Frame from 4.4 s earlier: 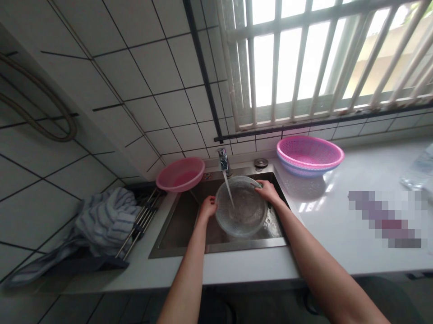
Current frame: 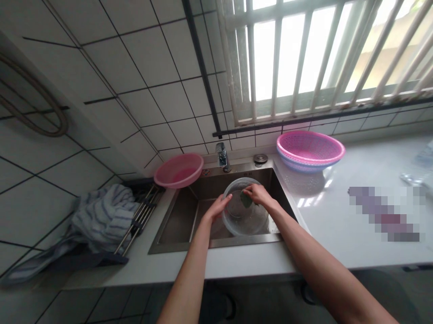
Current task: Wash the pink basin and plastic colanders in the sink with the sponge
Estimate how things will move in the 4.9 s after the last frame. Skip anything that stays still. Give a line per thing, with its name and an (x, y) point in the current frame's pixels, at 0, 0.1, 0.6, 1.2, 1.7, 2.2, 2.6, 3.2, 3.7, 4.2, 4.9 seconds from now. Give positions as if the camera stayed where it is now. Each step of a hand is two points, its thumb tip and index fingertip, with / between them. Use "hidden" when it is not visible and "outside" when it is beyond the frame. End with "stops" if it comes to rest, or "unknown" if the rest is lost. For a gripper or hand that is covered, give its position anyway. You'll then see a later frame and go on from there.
translucent white plastic colander: (244, 207) (243, 207) (244, 206) (244, 207) (242, 207) (242, 199) (243, 199) (250, 196) (248, 199) (248, 196) (253, 199)
green scouring sponge: (246, 199) (247, 187) (250, 203) (246, 200) (246, 191) (241, 196) (241, 194) (236, 204) (235, 202) (237, 204) (239, 206)
right hand: (245, 191)/(244, 195) (245, 184)/(244, 186) (240, 201)/(236, 191) (243, 194)/(246, 201) (250, 176)/(245, 182) (240, 183)/(237, 185) (239, 187)/(235, 185) (236, 205)/(227, 192) (235, 192)/(230, 189) unknown

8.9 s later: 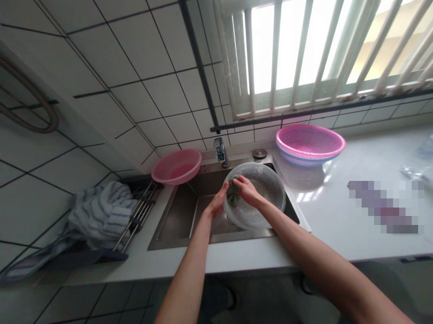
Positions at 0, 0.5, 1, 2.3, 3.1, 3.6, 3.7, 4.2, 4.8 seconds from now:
green scouring sponge: (233, 193) (234, 193) (230, 200) (231, 198) (235, 191) (230, 193) (226, 205) (232, 208) (231, 202)
left hand: (228, 182)/(237, 183) (229, 182)/(232, 179) (228, 184)/(230, 179) (229, 185)/(233, 184) (232, 188)/(230, 184) (224, 180)/(232, 179) stops
right hand: (232, 182)/(231, 184) (228, 190)/(230, 190) (225, 201)/(225, 200) (225, 197)/(225, 195) (231, 185)/(231, 185) (226, 189)/(225, 189) (221, 205)/(224, 205) (222, 201)/(220, 198) (223, 197)/(223, 196)

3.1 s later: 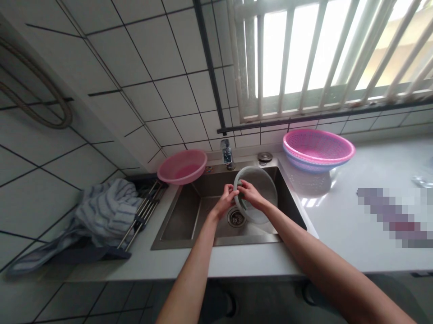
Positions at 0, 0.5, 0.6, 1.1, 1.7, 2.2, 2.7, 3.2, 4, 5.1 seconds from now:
green scouring sponge: (241, 193) (236, 195) (231, 207) (237, 210) (237, 204) (235, 208) (237, 198) (241, 198) (239, 191) (236, 196)
left hand: (238, 190)/(236, 186) (230, 182)/(238, 181) (229, 183)/(234, 181) (233, 185)/(234, 181) (230, 184)/(235, 181) (231, 184)/(234, 181) (231, 183)/(236, 181) (236, 184)/(238, 179) (231, 183)/(237, 181) (229, 183)/(234, 182)
right hand: (237, 187)/(236, 187) (231, 191)/(231, 191) (226, 207)/(229, 206) (227, 202)/(225, 199) (229, 199)/(228, 198) (228, 204)/(232, 203) (232, 188)/(233, 190) (233, 188)/(235, 189) (236, 184)/(237, 185) (232, 191)/(233, 191)

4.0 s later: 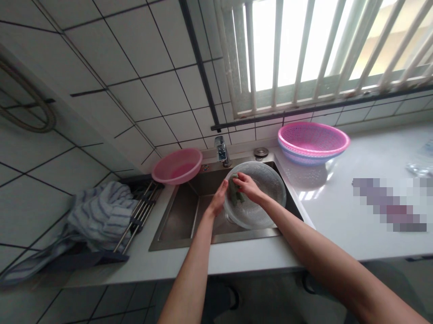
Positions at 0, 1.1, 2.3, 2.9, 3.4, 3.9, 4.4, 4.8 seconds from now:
green scouring sponge: (235, 188) (232, 193) (231, 197) (227, 203) (228, 197) (234, 189) (235, 191) (237, 187)
right hand: (232, 181)/(233, 183) (227, 189)/(229, 189) (226, 198)/(225, 198) (224, 203)/(225, 203) (225, 195)/(228, 195) (230, 183)/(232, 185) (230, 185)/(234, 187) (234, 179)/(235, 181)

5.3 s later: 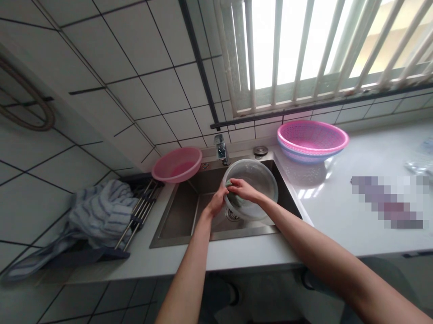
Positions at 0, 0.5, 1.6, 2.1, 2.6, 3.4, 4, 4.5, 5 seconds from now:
green scouring sponge: (232, 193) (231, 196) (231, 195) (231, 190) (235, 184) (236, 185) (231, 204) (245, 176) (242, 171)
left hand: (230, 191)/(233, 186) (228, 193)/(227, 175) (229, 194)/(227, 181) (232, 198)/(232, 180) (235, 199)/(233, 176) (234, 200)/(233, 177) (228, 182)/(228, 174) (229, 183)/(231, 178) (231, 192)/(231, 178)
right hand: (227, 190)/(230, 190) (228, 188)/(230, 189) (227, 191)/(228, 192) (229, 183)/(230, 185) (236, 176)/(239, 177) (237, 177)/(238, 179) (227, 203)/(227, 203) (243, 184)/(239, 176) (242, 177)/(240, 170)

